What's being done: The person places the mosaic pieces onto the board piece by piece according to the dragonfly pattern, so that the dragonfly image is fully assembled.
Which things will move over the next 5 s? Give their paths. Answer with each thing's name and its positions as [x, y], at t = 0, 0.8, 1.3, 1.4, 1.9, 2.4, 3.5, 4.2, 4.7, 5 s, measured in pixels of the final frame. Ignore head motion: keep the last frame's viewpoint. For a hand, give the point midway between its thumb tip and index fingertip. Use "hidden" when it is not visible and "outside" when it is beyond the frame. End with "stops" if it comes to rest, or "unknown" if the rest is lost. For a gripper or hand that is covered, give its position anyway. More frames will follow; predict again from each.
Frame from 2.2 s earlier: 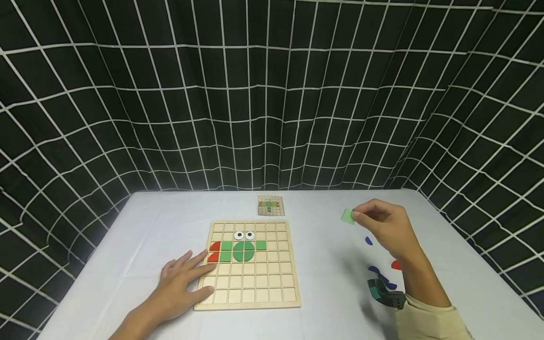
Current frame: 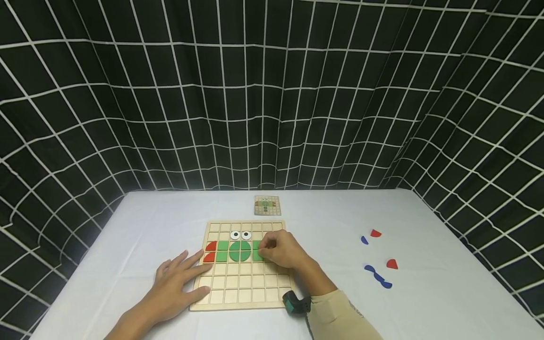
red quarter-circle mosaic piece: [376, 233] [376, 233] [376, 233] [376, 233] [376, 233] [374, 230] [371, 214] [327, 208] [292, 214] [279, 222]
right hand: [265, 253] [300, 222] [356, 207] [370, 202] [389, 219] [379, 233] [372, 214] [325, 206] [291, 212] [278, 220]

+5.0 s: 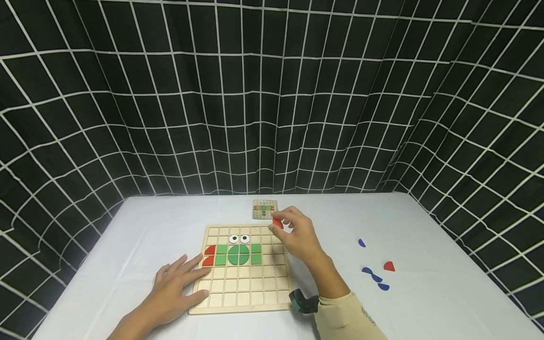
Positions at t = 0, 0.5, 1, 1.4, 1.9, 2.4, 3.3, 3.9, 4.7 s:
red quarter-circle mosaic piece: [277, 224] [269, 237] [267, 247] stops
right hand: [276, 222] [269, 238] [265, 249] [265, 248] [285, 225] [334, 207] [392, 244] [389, 261] [389, 264]

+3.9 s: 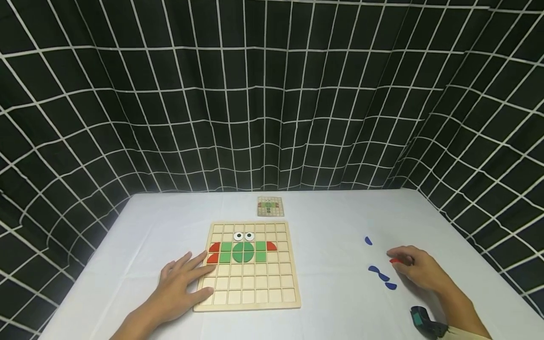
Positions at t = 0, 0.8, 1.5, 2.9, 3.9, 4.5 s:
red quarter-circle mosaic piece: [395, 262] [394, 261] [397, 263] [398, 249] [318, 238] [280, 243]
right hand: [397, 260] [397, 263] [398, 265] [398, 250] [319, 238] [281, 243]

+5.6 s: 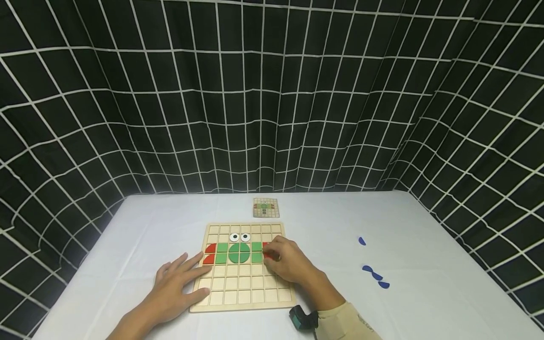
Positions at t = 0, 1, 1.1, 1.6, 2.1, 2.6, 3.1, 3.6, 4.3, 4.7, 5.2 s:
blue semicircle mosaic piece: [361, 241] [361, 241] [361, 241] [361, 241] [362, 240] [359, 240] [360, 238] [351, 225] [316, 225] [282, 237] [243, 249]
right hand: [268, 257] [333, 215] [344, 213] [370, 222] [370, 238] [366, 241] [367, 241] [357, 228] [322, 228] [288, 240] [249, 252]

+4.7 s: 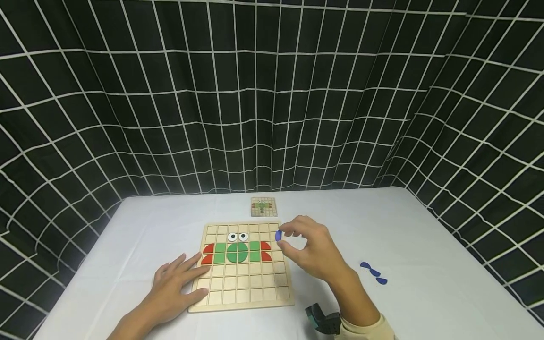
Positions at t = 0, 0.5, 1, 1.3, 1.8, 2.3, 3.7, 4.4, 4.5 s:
blue semicircle mosaic piece: [278, 235] [240, 249] [231, 263] [233, 269] stops
right hand: [285, 238] [246, 251] [236, 266] [238, 270] [238, 270] [238, 270] [323, 239] [365, 251] [366, 255]

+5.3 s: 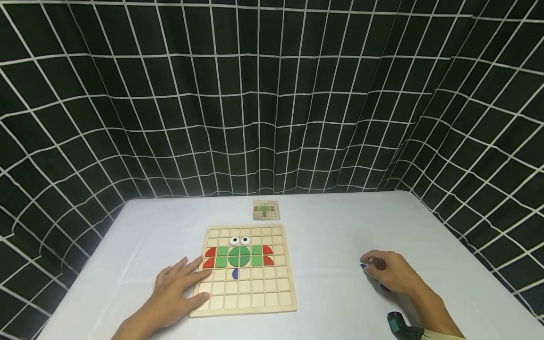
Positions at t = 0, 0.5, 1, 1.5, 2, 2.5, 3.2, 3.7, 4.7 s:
blue semicircle mosaic piece: [364, 266] [363, 266] [365, 262] [361, 250] [347, 245] [307, 244] [258, 249] [245, 259] [243, 272]
right hand: [368, 266] [364, 269] [368, 267] [364, 253] [349, 249] [309, 249] [259, 253] [248, 261] [245, 275]

